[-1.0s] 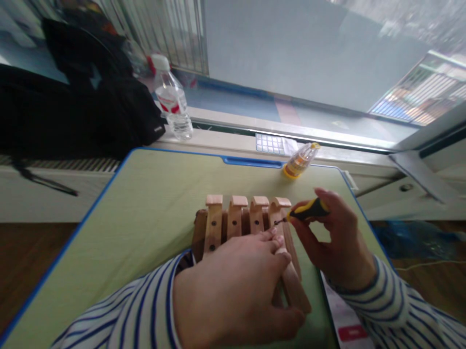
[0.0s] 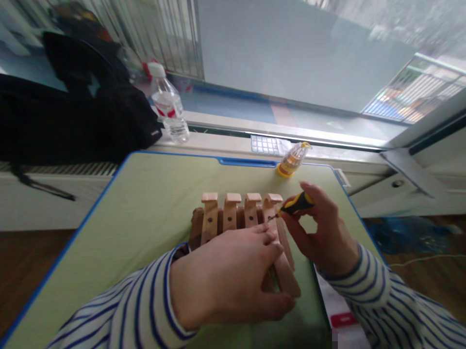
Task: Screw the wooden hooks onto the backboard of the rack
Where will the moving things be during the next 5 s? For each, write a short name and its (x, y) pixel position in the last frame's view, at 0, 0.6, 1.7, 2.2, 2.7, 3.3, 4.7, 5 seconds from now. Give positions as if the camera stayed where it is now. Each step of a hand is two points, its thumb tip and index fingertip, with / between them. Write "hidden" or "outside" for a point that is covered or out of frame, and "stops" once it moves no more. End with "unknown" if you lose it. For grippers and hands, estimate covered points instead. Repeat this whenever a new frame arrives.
left hand: (293, 304)/(289, 266) (280, 250)/(268, 246) (285, 217)/(300, 205) (286, 217)/(289, 215) (285, 219)/(283, 220) (286, 219)/(285, 217) (292, 218)/(291, 217) (293, 218)/(293, 218)
right hand: (289, 221)/(305, 184) (289, 219)/(306, 182) (292, 218)/(294, 181) (295, 217)/(291, 184) (291, 215)/(290, 183) (293, 213)/(285, 186) (294, 214)/(288, 191) (293, 214)/(287, 191)

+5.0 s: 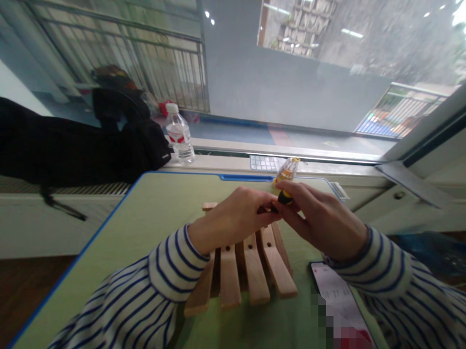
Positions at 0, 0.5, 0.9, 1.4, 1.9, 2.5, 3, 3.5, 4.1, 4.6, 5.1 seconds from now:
right hand: (279, 208)/(275, 191) (278, 208)/(274, 189) (279, 204)/(273, 188) (278, 204)/(271, 186) (276, 202)/(268, 187) (277, 202)/(269, 185) (278, 202)/(269, 186) (276, 201)/(269, 186) (277, 203)/(270, 188) (278, 203)/(269, 184) (272, 200)/(268, 188)

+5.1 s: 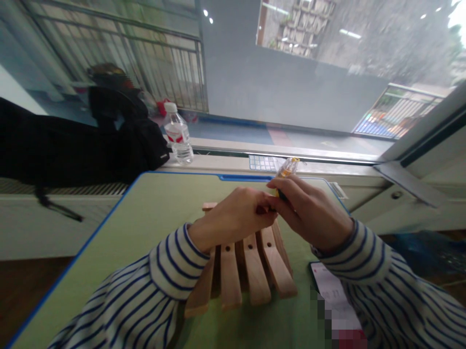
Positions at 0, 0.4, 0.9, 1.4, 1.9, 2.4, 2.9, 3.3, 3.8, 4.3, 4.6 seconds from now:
right hand: (272, 201)/(267, 188) (272, 202)/(265, 181) (275, 201)/(270, 187) (274, 203)/(265, 183) (276, 203)/(269, 184) (280, 202)/(270, 174) (280, 201)/(267, 192) (279, 200)/(270, 189) stops

